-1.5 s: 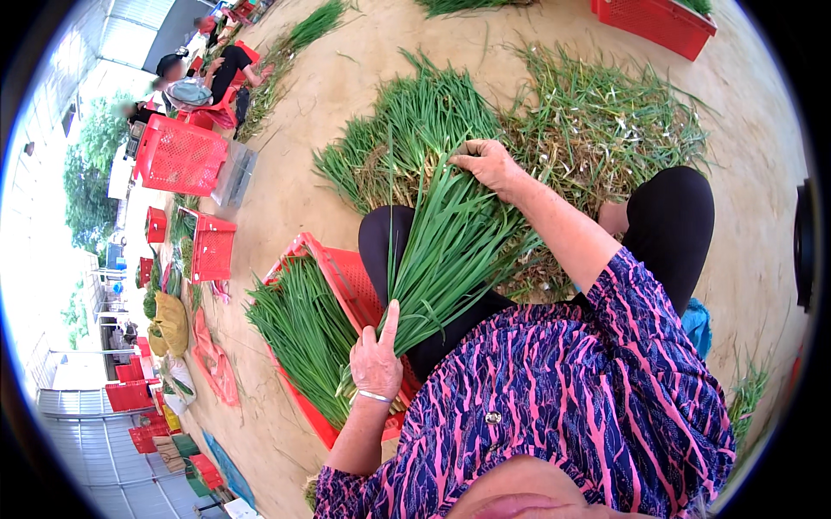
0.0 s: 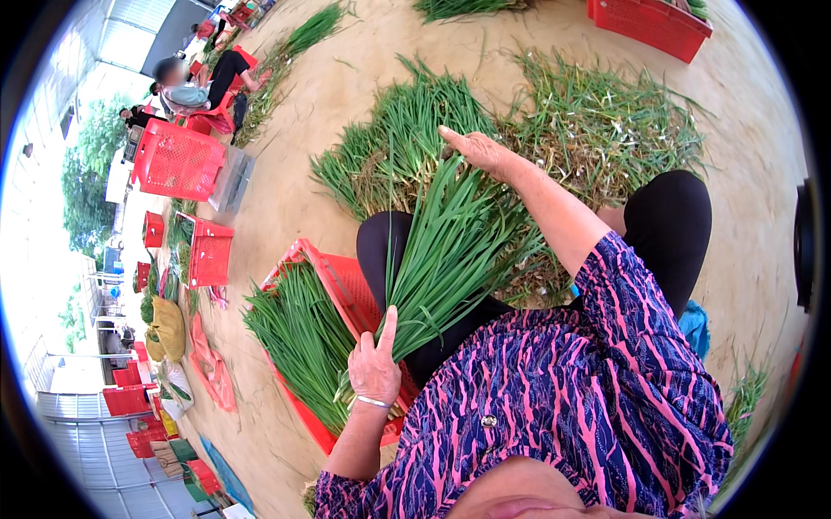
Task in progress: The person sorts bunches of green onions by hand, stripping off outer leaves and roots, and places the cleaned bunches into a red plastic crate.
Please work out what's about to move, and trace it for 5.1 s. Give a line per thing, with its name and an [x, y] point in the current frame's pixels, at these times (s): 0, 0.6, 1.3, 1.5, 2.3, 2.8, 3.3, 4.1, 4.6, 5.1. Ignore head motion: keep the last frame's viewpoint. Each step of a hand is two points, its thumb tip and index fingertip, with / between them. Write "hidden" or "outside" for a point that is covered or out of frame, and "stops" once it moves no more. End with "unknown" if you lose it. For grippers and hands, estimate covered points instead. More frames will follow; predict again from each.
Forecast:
bunch of green onions: [439, 262] [439, 263] [430, 254] [428, 253] [427, 254] [425, 253] [427, 255] [428, 256] [422, 256] [421, 255]
left hand: [383, 357]/[390, 308] [386, 357]/[388, 308] [384, 348]/[377, 303] [381, 346]/[375, 302] stops
right hand: [440, 133]/[446, 156] [441, 145]/[442, 148] [497, 141]/[487, 146] [480, 152]/[474, 159] [474, 159]/[471, 166] [496, 139]/[497, 155] [476, 177]/[485, 183] [471, 171]/[480, 173] [519, 129]/[520, 127] [495, 167]/[503, 165]

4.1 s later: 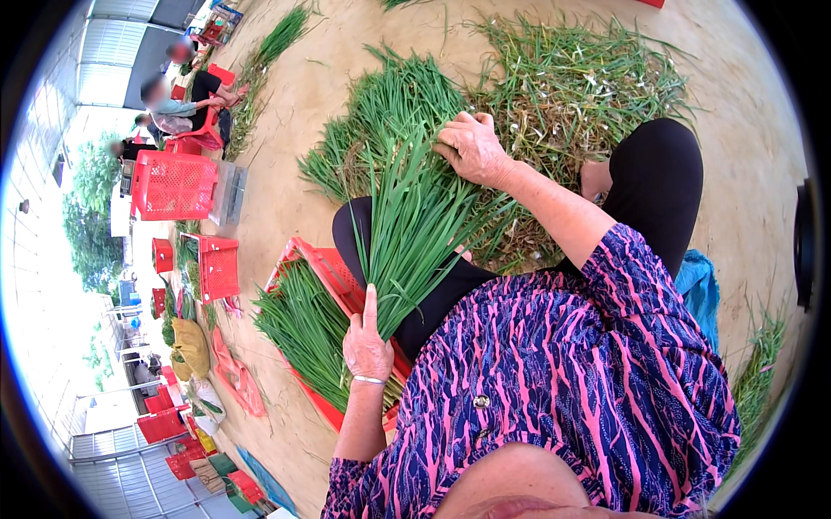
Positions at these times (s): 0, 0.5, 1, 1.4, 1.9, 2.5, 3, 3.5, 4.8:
right hand: [441, 144]/[451, 144] [482, 93]/[485, 91] [465, 136]/[474, 132] [490, 99]/[496, 100] [466, 156]/[473, 153] [475, 132]/[469, 137] [458, 137]/[455, 139] [461, 139]/[458, 136] [454, 146]/[456, 134]

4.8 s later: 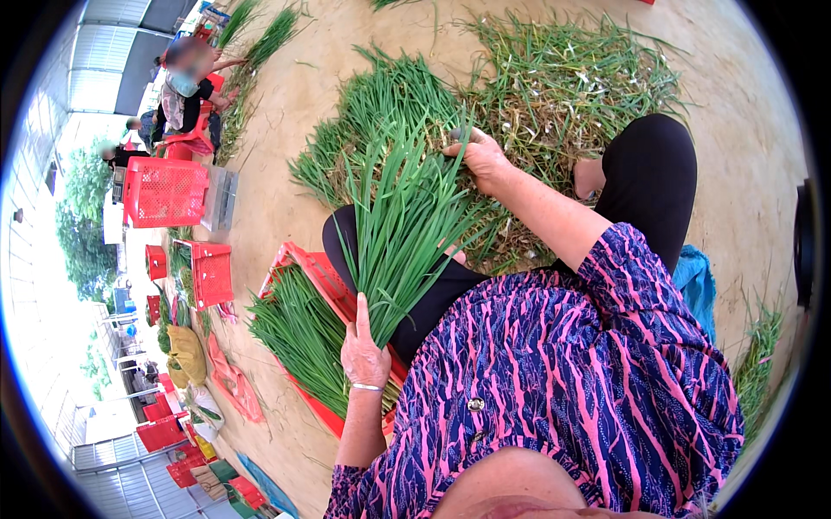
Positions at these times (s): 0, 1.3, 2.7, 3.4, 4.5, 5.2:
bunch of green onions: [400, 239] [403, 238] [404, 235] [401, 235] [401, 283] [403, 286]
left hand: [379, 335]/[356, 295] [381, 333]/[358, 294] [380, 336]/[358, 290] [375, 338]/[359, 290] [392, 392]/[397, 362] [399, 390]/[401, 362]
right hand: [444, 148]/[445, 136] [450, 132]/[447, 134] [443, 151]/[448, 145] [444, 131]/[453, 135] [437, 154]/[435, 151] [377, 190]/[394, 192]

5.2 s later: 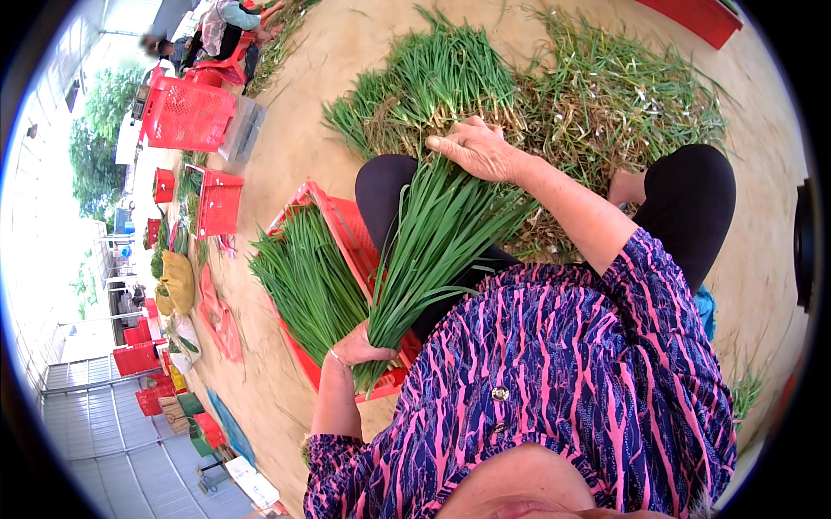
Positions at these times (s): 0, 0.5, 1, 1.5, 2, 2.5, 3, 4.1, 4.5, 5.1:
right hand: [429, 146]/[439, 152] [428, 181]/[439, 168] [499, 98]/[505, 98] [457, 133]/[464, 141] [455, 166]/[459, 157] [492, 135]/[483, 131] [471, 198]/[468, 194] [445, 204]/[444, 194] [440, 208]/[438, 199] [480, 129]/[479, 115]

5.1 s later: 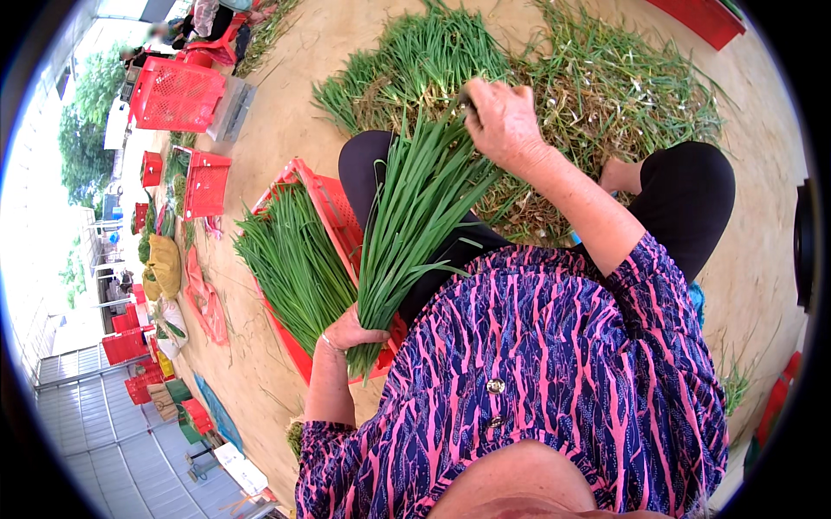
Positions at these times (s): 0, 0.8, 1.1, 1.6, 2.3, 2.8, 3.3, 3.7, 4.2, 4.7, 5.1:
right hand: [475, 105]/[475, 91] [448, 195]/[455, 175] [442, 186]/[445, 180] [445, 165]/[454, 177] [450, 200]/[451, 191] [428, 213]/[437, 200] [435, 204]/[445, 205] [472, 135]/[477, 146] [466, 100]/[460, 105] [456, 121]/[462, 119] [549, 66]/[559, 70]

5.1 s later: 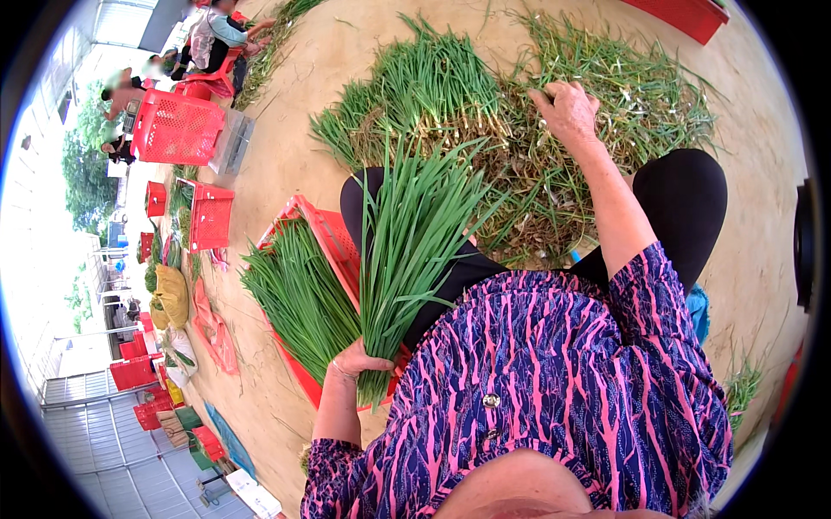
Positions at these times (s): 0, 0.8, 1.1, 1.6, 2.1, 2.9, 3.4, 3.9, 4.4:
bunch of green onions: [406, 249] [407, 248] [408, 248] [409, 248] [412, 252] [416, 252] [426, 255] [429, 249] [429, 248]
left hand: [391, 368]/[400, 337] [393, 365]/[402, 337] [393, 365]/[401, 335] [393, 368]/[401, 340] [397, 370]/[403, 342] [399, 366]/[405, 340] [401, 366]/[408, 337] [406, 358]/[409, 327] [408, 358]/[411, 327]
right hand: [533, 90]/[543, 92] [467, 152]/[472, 164] [457, 161]/[473, 164] [516, 78]/[522, 75] [439, 139]/[436, 140] [463, 101]/[457, 112] [399, 117]/[413, 125] [401, 121]/[408, 122] [421, 113]/[417, 113]

